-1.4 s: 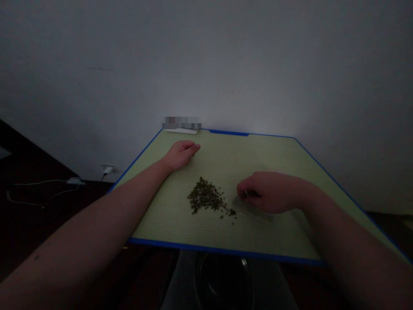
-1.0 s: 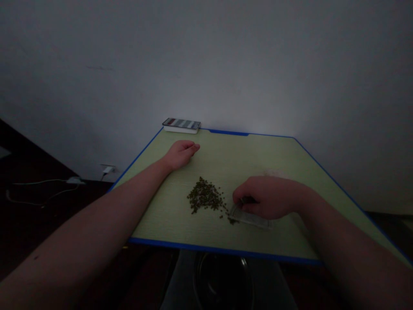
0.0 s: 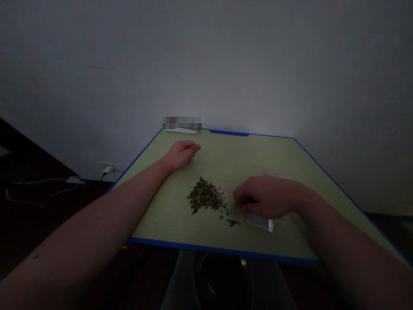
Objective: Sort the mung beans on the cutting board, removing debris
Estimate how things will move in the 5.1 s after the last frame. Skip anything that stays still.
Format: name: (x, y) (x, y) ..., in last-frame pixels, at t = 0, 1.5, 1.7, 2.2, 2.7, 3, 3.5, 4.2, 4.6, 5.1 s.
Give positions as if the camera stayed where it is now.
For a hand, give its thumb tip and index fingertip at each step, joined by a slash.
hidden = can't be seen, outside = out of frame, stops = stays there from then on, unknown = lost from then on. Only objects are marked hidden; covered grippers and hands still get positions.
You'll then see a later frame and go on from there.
clear plastic scraper: (252, 217) (251, 214) (251, 212) (247, 214) (250, 215) (249, 212) (249, 213) (246, 212) (247, 208) (247, 207)
right hand: (249, 207)/(246, 211) (252, 204)/(249, 208) (251, 202)/(248, 206) (247, 206)/(244, 209) (249, 204)/(247, 207) (249, 201)/(247, 204) (248, 206)/(246, 209) (247, 202)/(244, 205) (247, 198)/(245, 201) (248, 197)/(245, 201)

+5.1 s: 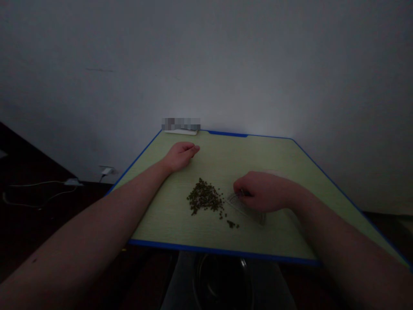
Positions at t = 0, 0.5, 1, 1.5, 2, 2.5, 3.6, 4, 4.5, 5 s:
clear plastic scraper: (247, 208) (246, 207) (253, 199) (246, 201) (249, 194) (260, 188) (241, 199) (239, 197) (248, 212) (251, 213)
right hand: (247, 197)/(244, 201) (247, 198)/(244, 201) (255, 189)/(253, 193) (246, 193)/(244, 197) (251, 186)/(248, 190) (260, 178)/(258, 182) (242, 193)/(237, 197) (239, 192)/(234, 196) (243, 203)/(237, 207) (247, 203)/(243, 206)

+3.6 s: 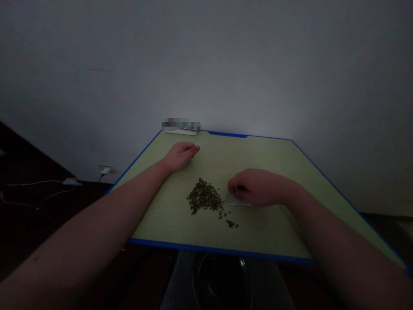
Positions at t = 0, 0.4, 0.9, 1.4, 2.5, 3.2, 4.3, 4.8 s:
clear plastic scraper: (240, 199) (238, 197) (247, 212) (250, 212) (247, 209) (249, 211) (245, 243) (250, 251)
small clump of mung beans: (231, 224) (231, 224) (231, 224) (231, 224) (231, 224) (231, 224) (231, 245) hidden
right hand: (241, 193)/(236, 197) (239, 192)/(234, 195) (242, 203)/(237, 207) (246, 203)/(243, 206) (244, 200)/(241, 204) (245, 202)/(244, 206) (244, 232)/(241, 239) (248, 240)/(246, 247)

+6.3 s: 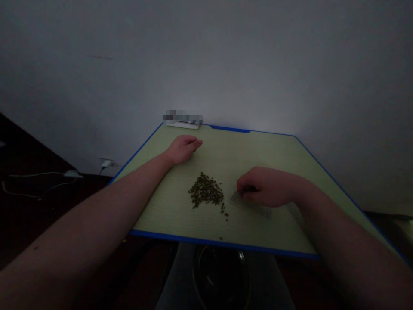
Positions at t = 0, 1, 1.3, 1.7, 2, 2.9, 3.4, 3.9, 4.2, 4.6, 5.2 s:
clear plastic scraper: (251, 204) (238, 237) (248, 243) (236, 226) (241, 241) (245, 224) (248, 209) (253, 211) (251, 215) (256, 198) (258, 191)
right hand: (250, 196)/(246, 200) (234, 226)/(233, 231) (244, 233)/(243, 239) (235, 219)/(231, 225) (238, 232)/(236, 239) (243, 217)/(241, 222) (247, 202)/(244, 205) (251, 203)/(248, 207) (249, 208)/(245, 211) (254, 191)/(251, 194) (258, 184)/(252, 187)

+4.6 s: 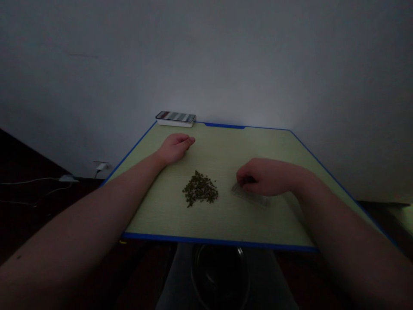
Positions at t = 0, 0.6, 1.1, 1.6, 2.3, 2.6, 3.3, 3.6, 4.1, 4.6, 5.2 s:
clear plastic scraper: (251, 194) (253, 187) (253, 187) (228, 147) (210, 171) (250, 155) (241, 165) (208, 160) (223, 172) (220, 171) (229, 179)
left hand: (195, 140)/(186, 149) (194, 139)/(186, 150) (194, 140)/(186, 150) (191, 135)/(184, 145) (183, 127)/(179, 139) (185, 129)/(180, 141) stops
right hand: (249, 187)/(246, 190) (253, 180)/(248, 183) (253, 180)/(249, 183) (226, 143)/(221, 143) (205, 165)/(201, 168) (244, 148)/(237, 149) (240, 160)/(233, 160) (208, 156)/(201, 159) (222, 167)/(217, 172) (220, 164)/(214, 168) (227, 173)/(222, 177)

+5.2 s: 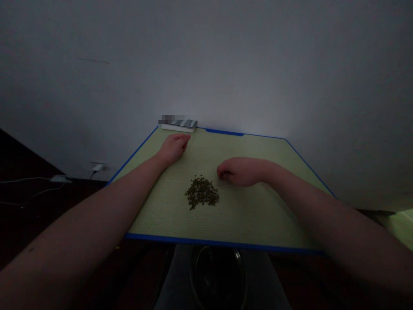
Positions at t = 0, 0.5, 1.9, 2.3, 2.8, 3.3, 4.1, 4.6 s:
clear plastic scraper: (229, 183) (232, 182) (225, 177) (224, 185) (223, 178) (217, 180) (224, 169) (255, 176)
right hand: (228, 177)/(222, 182) (231, 176)/(227, 179) (227, 172)/(222, 173) (224, 178)/(220, 181) (225, 172)/(222, 173) (218, 174)/(215, 176) (222, 162)/(219, 158) (259, 169)/(255, 170)

